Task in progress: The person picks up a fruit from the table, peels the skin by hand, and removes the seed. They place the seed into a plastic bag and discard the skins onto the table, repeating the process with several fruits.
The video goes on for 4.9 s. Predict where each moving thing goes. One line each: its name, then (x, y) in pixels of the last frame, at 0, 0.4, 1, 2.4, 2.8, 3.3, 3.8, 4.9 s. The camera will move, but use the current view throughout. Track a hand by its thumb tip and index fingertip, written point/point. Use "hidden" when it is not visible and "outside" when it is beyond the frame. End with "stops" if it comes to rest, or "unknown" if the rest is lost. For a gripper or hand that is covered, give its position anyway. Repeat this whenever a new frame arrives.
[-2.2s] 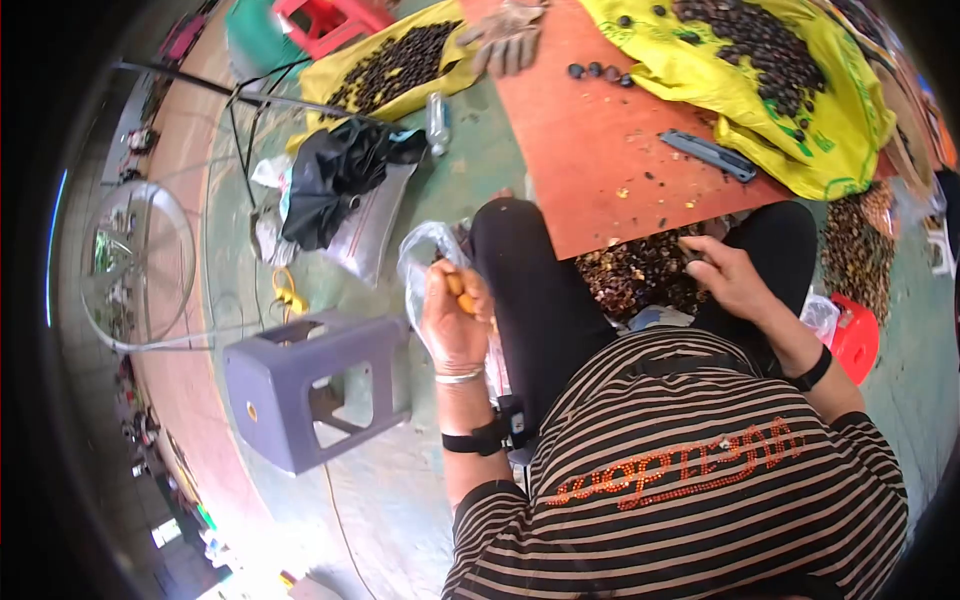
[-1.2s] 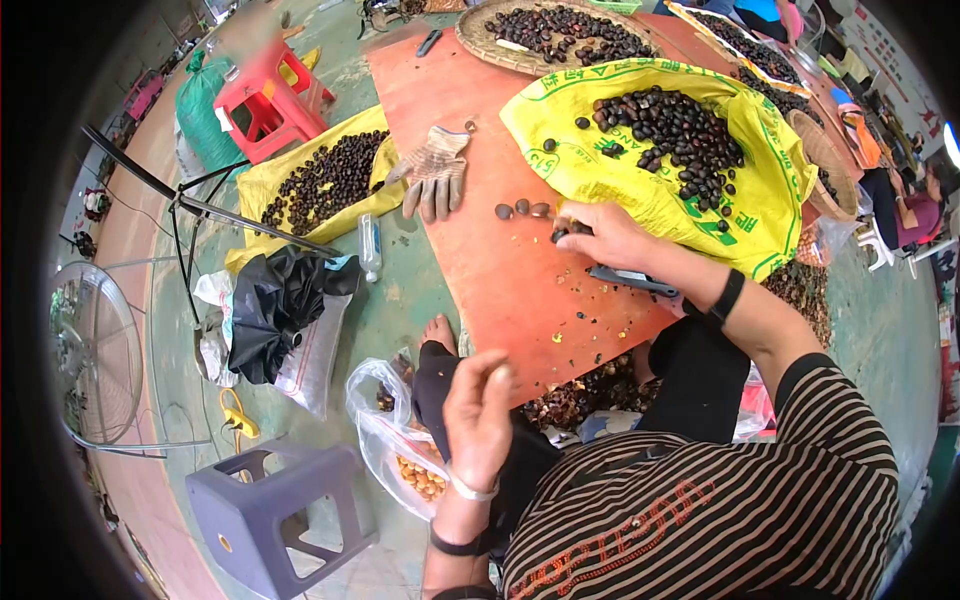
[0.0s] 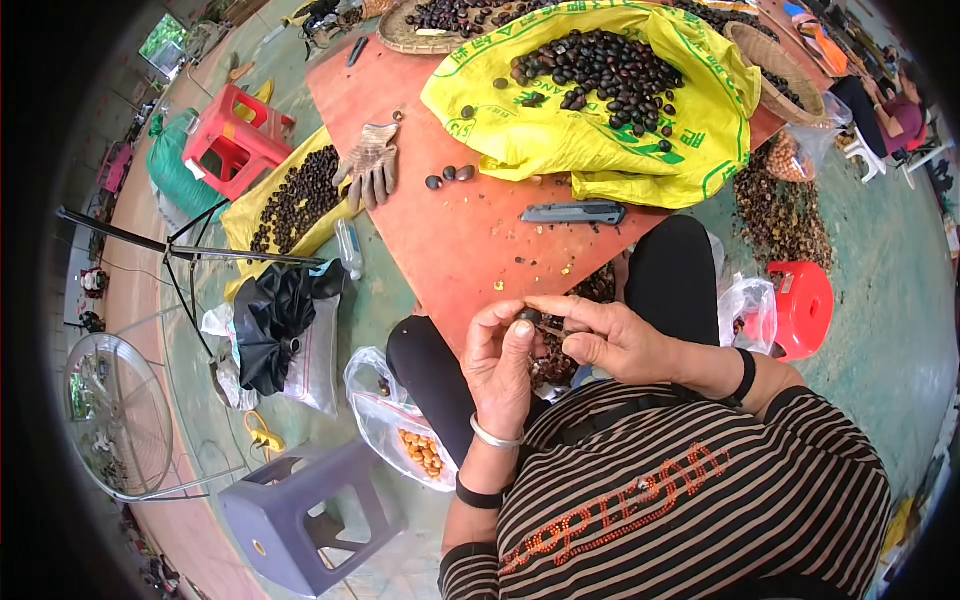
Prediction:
grey utility knife: (574, 213) (574, 213) (574, 213) (538, 273) (506, 289) (499, 289) (532, 281) (574, 238)
small thin metal peeling tool: (549, 330) (555, 301) hidden hidden hidden hidden hidden (546, 338)
dark round fruit: (530, 318) (512, 304) (502, 297) (464, 293) (460, 299) (458, 299) (454, 299) (523, 335)
left hand: (519, 321)/(515, 308) (495, 308)/(506, 288) (495, 304)/(496, 281) (470, 302)/(460, 282) (465, 304)/(451, 290) (462, 306)/(453, 287) (460, 306)/(448, 289) (526, 341)/(518, 318)
right hand: (566, 347)/(532, 305) (568, 317)/(543, 297) (534, 326)/(508, 286) (540, 283)/(534, 266) (512, 299)/(504, 279) (506, 299)/(499, 279) (539, 292)/(531, 277) (562, 354)/(529, 323)

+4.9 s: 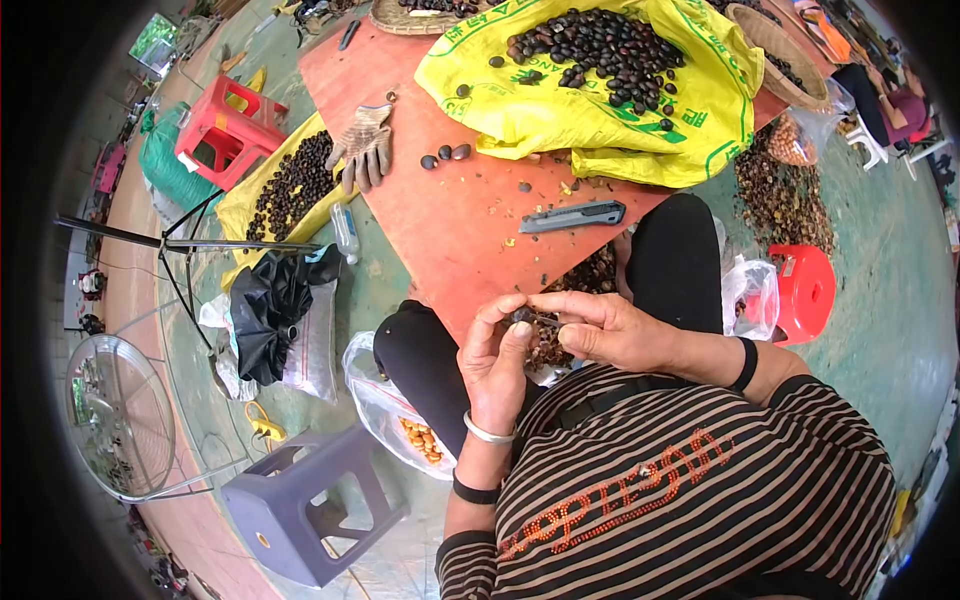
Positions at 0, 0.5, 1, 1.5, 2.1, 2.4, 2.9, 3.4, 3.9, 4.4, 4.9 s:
small thin metal peeling tool: (547, 319) (557, 296) (560, 313) (559, 313) (565, 313) hidden hidden hidden hidden hidden hidden
dark round fruit: (523, 316) (544, 317) (544, 317) (541, 315) (545, 305) (545, 312) (559, 314) (559, 310) (552, 315) (542, 302) (551, 301)
left hand: (526, 323)/(517, 299) (549, 324)/(543, 302) (546, 323)/(538, 304) (545, 323)/(534, 306) (549, 315)/(537, 290) (549, 323)/(535, 300) (555, 322)/(551, 307) (556, 316)/(545, 296) (553, 320)/(537, 305) (543, 308)/(534, 290) (550, 304)/(545, 287)
right hand: (564, 337)/(529, 304) (569, 311)/(545, 285) (578, 334)/(541, 298) (573, 332)/(541, 292) (574, 335)/(552, 288) (577, 338)/(544, 294) (581, 311)/(556, 291) (581, 330)/(553, 290) (576, 329)/(544, 299) (594, 279)/(592, 290) (585, 326)/(554, 288)

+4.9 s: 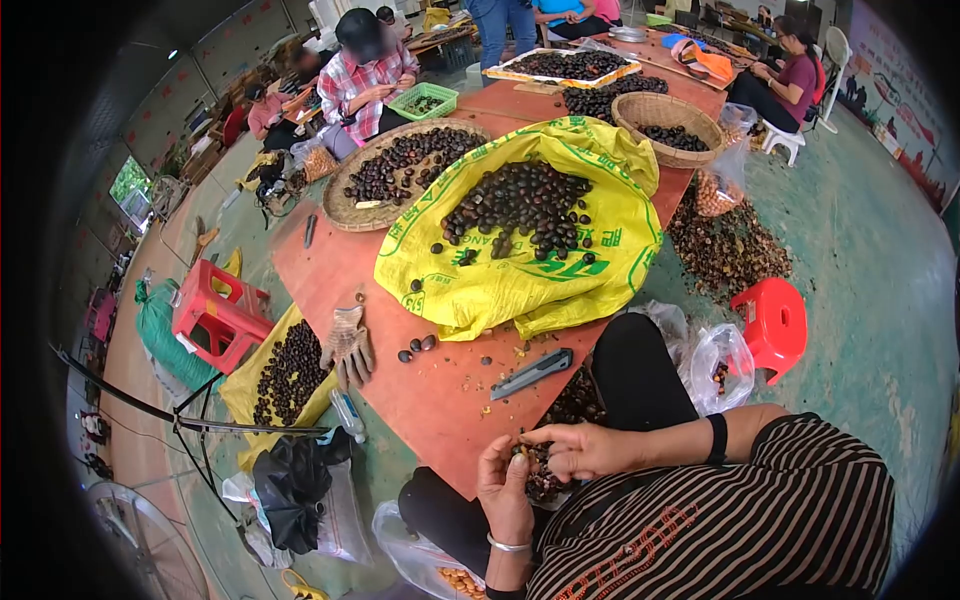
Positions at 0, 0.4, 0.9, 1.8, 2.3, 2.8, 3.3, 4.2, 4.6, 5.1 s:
small thin metal peeling tool: hidden hidden hidden (527, 458) (527, 478) (533, 476) (536, 457) hidden hidden hidden
dark round fruit: (521, 451) (520, 460) (528, 457) (509, 462) (505, 473) (511, 475) (515, 473) (533, 468) stops
left hand: (520, 455)/(514, 442) (521, 460)/(510, 449) (532, 464)/(514, 449) (512, 470)/(502, 457) (512, 482)/(498, 467) (522, 484)/(500, 469) (525, 479)/(504, 468) (531, 471)/(521, 460) (543, 466)/(534, 461) (539, 465)/(530, 453)
right hand: (550, 464)/(522, 440) (546, 473)/(513, 445) (548, 464)/(519, 442) (540, 473)/(510, 443) (542, 489)/(507, 455) (545, 487)/(512, 460) (550, 470)/(520, 449) (553, 475)/(527, 463) (561, 452)/(542, 445) (565, 472)/(532, 450)

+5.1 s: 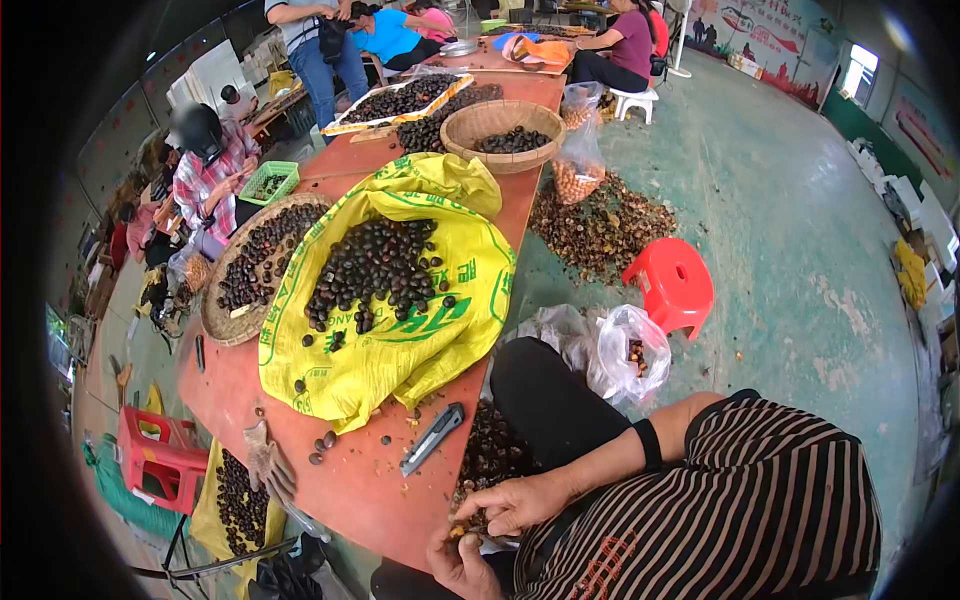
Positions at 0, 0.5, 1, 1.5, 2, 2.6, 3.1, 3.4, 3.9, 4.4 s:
small thin metal peeling tool: hidden hidden (472, 527) (472, 532) (475, 528) (483, 536) (478, 524) (464, 492) (463, 533) (466, 528)
right hand: (491, 533)/(454, 521) (492, 529)/(461, 526) (489, 534)/(459, 526) (489, 539)/(459, 533) (491, 530)/(463, 529) (500, 537)/(467, 534) (489, 526)/(463, 525) (475, 497)/(460, 492) (479, 540)/(439, 520) (484, 532)/(446, 522)

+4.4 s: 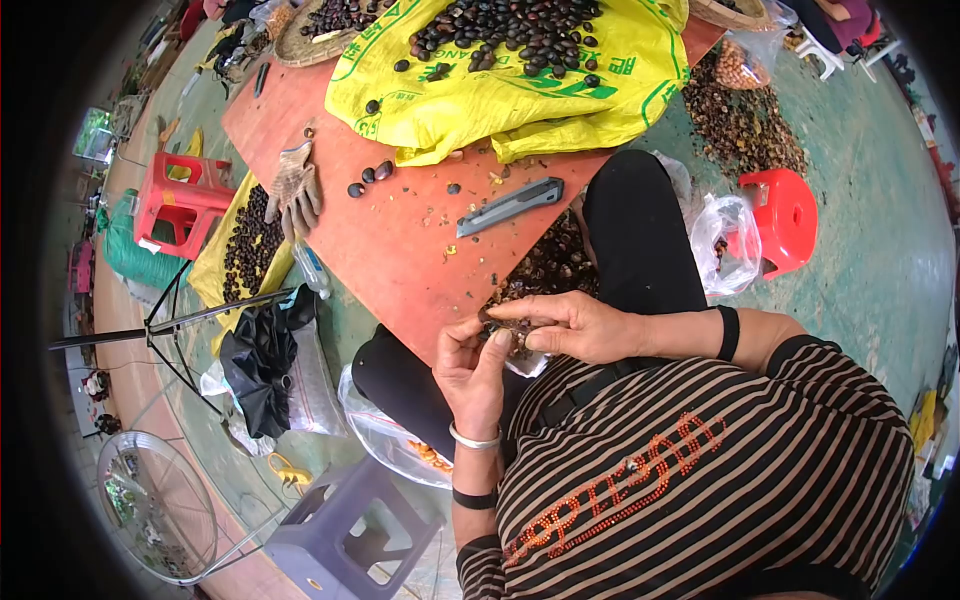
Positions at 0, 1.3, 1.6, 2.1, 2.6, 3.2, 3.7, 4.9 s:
small thin metal peeling tool: (513, 327) (516, 331) (519, 323) (523, 308) (523, 314) (523, 322) (529, 275) hidden
dark round fruit: (497, 328) (500, 326) (506, 326) (483, 318) (491, 332) (501, 335) (511, 347) (499, 333)
left hand: (504, 334)/(485, 323) (508, 336)/(484, 322) (513, 335)/(494, 325) (482, 329)/(473, 303) (504, 340)/(479, 329) (510, 343)/(489, 317) (514, 352)/(505, 336) (502, 343)/(488, 338)
right hand: (532, 341)/(493, 310) (533, 347)/(498, 317) (535, 335)/(503, 320) (535, 329)/(507, 300) (519, 327)/(489, 305) (538, 341)/(501, 321) (539, 280)/(524, 277) (524, 346)/(492, 332)

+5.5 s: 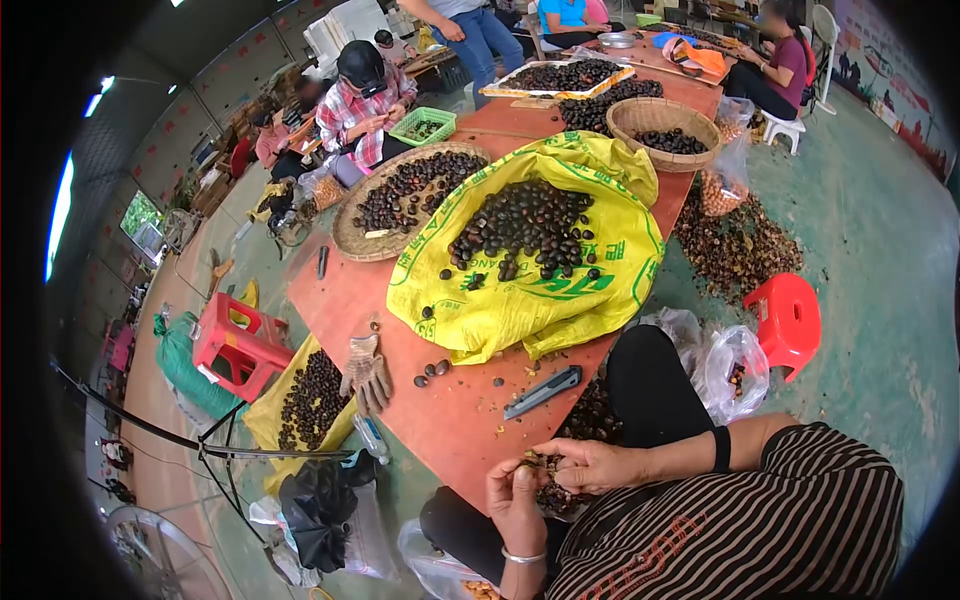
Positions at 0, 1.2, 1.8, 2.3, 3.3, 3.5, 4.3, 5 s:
small thin metal peeling tool: hidden hidden hidden hidden (555, 449) (501, 503) (503, 425) (519, 426)
dark round fruit: (528, 463) (551, 469) (527, 473) (530, 470) (436, 581) hidden hidden hidden
dark round fruit: (442, 367) (442, 367) (442, 367) (442, 367) (442, 367) (442, 367) (442, 367) (498, 424)
left hand: (525, 470)/(517, 464) (547, 475)/(538, 468) (533, 476)/(517, 467) (533, 470)/(523, 469) (409, 578)/(423, 573) (435, 594)/(448, 592) (443, 380)/(430, 364) (485, 427)/(486, 416)
right hand: (559, 476)/(533, 457) (556, 465)/(539, 459) (550, 482)/(523, 461) (548, 483)/(525, 462) (558, 443)/(553, 448) (512, 507)/(496, 501) (509, 432)/(497, 427) (531, 435)/(509, 415)

